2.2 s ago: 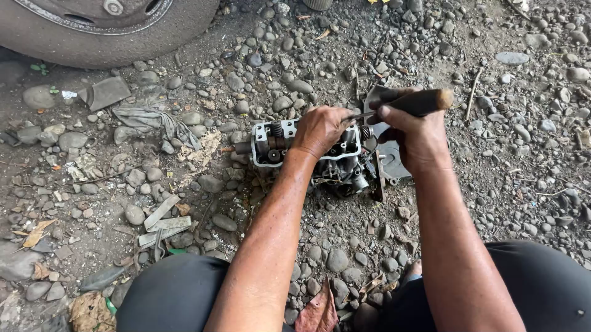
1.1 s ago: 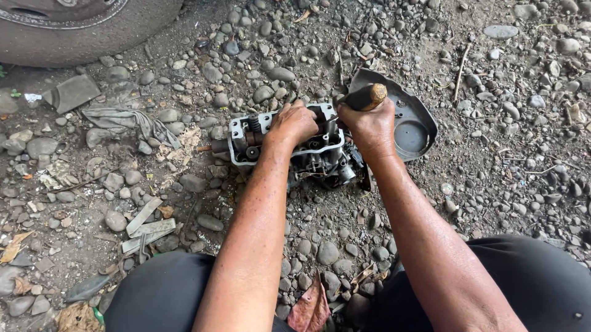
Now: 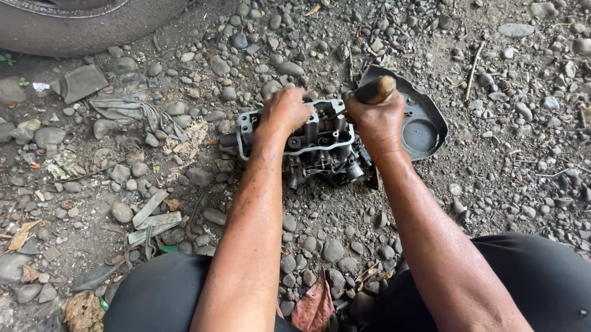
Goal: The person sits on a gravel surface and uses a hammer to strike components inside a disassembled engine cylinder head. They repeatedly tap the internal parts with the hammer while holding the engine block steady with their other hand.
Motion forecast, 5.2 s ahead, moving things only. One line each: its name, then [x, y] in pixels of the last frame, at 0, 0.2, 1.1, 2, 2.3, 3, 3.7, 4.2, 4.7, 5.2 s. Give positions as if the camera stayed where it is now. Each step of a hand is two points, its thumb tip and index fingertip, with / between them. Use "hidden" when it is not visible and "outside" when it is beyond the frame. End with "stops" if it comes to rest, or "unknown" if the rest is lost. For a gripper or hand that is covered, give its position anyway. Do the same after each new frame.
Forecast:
large screwdriver with black and orange handle: [368, 94] [367, 94] [361, 97] [356, 101] [352, 100] [348, 97] [355, 96] [354, 94] [349, 98] [347, 98]
left hand: [305, 112]/[308, 104] [298, 109]/[289, 102] [284, 113]/[286, 107] [284, 116]/[292, 115] [287, 120]/[295, 116] stops
right hand: [345, 96]/[355, 99] [346, 99]/[354, 100] [338, 107]/[347, 100] [335, 108]/[341, 100] [328, 111]/[335, 102] [325, 110]/[336, 102] [334, 105]/[343, 101] [336, 103]/[345, 99] [329, 109]/[338, 102] [327, 109]/[333, 102]

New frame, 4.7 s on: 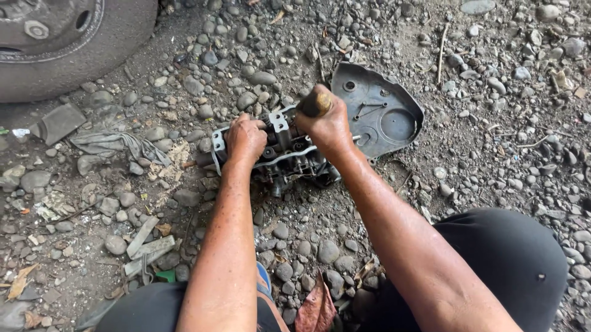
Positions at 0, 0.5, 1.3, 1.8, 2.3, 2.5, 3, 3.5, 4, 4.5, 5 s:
large screwdriver with black and orange handle: [311, 105] [309, 106] [312, 107] [299, 100] [290, 109] [284, 118] [276, 121] [276, 121] [289, 111] [290, 104] [245, 124]
left hand: [258, 136]/[267, 130] [259, 135]/[268, 131] [258, 133]/[267, 131] [242, 135]/[260, 124] [261, 159]/[266, 140] [260, 152]/[264, 141] [244, 149]/[260, 142] [247, 150]/[261, 141] [263, 143]/[269, 127] [200, 117]/[204, 110] [218, 135]/[213, 149]
right hand: [294, 118]/[301, 111] [292, 119]/[296, 112] [294, 119]/[299, 110] [273, 115]/[283, 105] [271, 119]/[276, 118] [266, 129]/[267, 121] [260, 132]/[259, 124] [261, 135]/[259, 126] [274, 123]/[274, 115] [264, 120]/[270, 104] [211, 142]/[226, 132]

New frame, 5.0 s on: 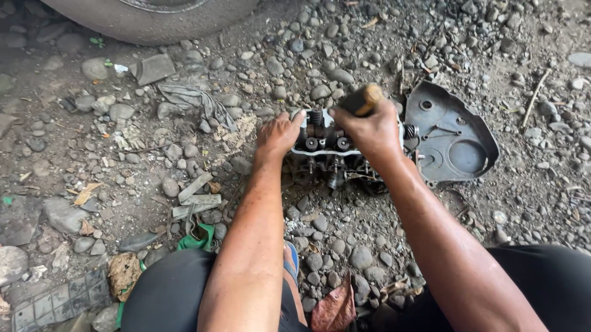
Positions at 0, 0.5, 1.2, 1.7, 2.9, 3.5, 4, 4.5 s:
large screwdriver with black and orange handle: [356, 103] [347, 88] [336, 88] [340, 83] [339, 79] [324, 95] [330, 73] [335, 80]
right hand: [318, 112]/[336, 106] [326, 90]/[336, 90] [316, 95]/[326, 91] [318, 90]/[331, 84] [315, 87]/[327, 82] [304, 105]/[314, 100] [313, 79]/[320, 74] [318, 84]/[327, 80]

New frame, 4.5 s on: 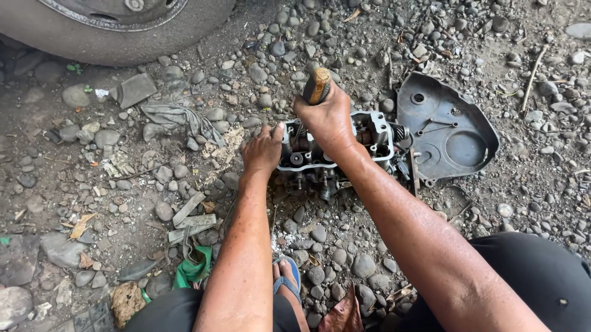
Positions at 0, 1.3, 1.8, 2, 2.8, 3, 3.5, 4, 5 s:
large screwdriver with black and orange handle: [314, 94] [310, 96] [314, 99] [304, 109] [299, 111] [308, 103] [306, 109] [312, 105] [312, 104]
left hand: [285, 123]/[275, 135] [289, 124]/[277, 136] [274, 137]/[278, 142] [273, 145]/[275, 137] [267, 150]/[280, 137] [269, 151]/[279, 140] [273, 146]/[277, 146] [280, 151]/[278, 150] [271, 147]/[274, 151]
right hand: [296, 100]/[305, 95] [287, 107]/[296, 98] [289, 108]/[297, 102] [283, 124]/[293, 115] [278, 125]/[287, 114] [288, 114]/[297, 104] [280, 114]/[290, 106] [292, 114]/[291, 91] [288, 123]/[296, 117]

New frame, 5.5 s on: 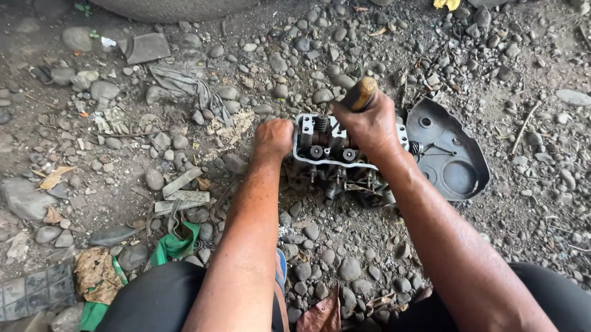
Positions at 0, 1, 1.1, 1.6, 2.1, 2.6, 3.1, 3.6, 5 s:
large screwdriver with black and orange handle: [355, 100] [352, 73] [355, 72] [360, 74] [358, 80] [354, 84] [362, 79] [353, 86] [345, 88]
right hand: [317, 102]/[334, 103] [333, 77]/[339, 79] [334, 73]/[345, 81] [334, 73]/[348, 82] [337, 79]/[344, 84] [335, 89]/[332, 83] [340, 82]/[350, 87] [332, 93]/[337, 89] [326, 97]/[333, 87]

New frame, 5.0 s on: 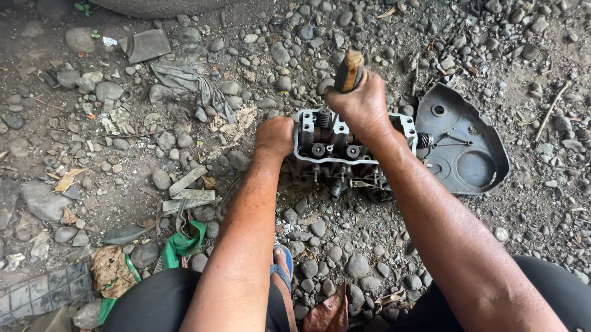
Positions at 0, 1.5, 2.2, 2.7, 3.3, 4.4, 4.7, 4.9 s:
large screwdriver with black and orange handle: [345, 81] [388, 77] [383, 78] [391, 70] [381, 75] [389, 70] [382, 76] [391, 68]
right hand: [326, 91]/[332, 81] [370, 89]/[381, 82] [366, 89]/[372, 77] [358, 85]/[367, 77] [354, 90]/[362, 79] [362, 85]/[372, 76] [357, 91]/[365, 81] [364, 74]/[375, 65]

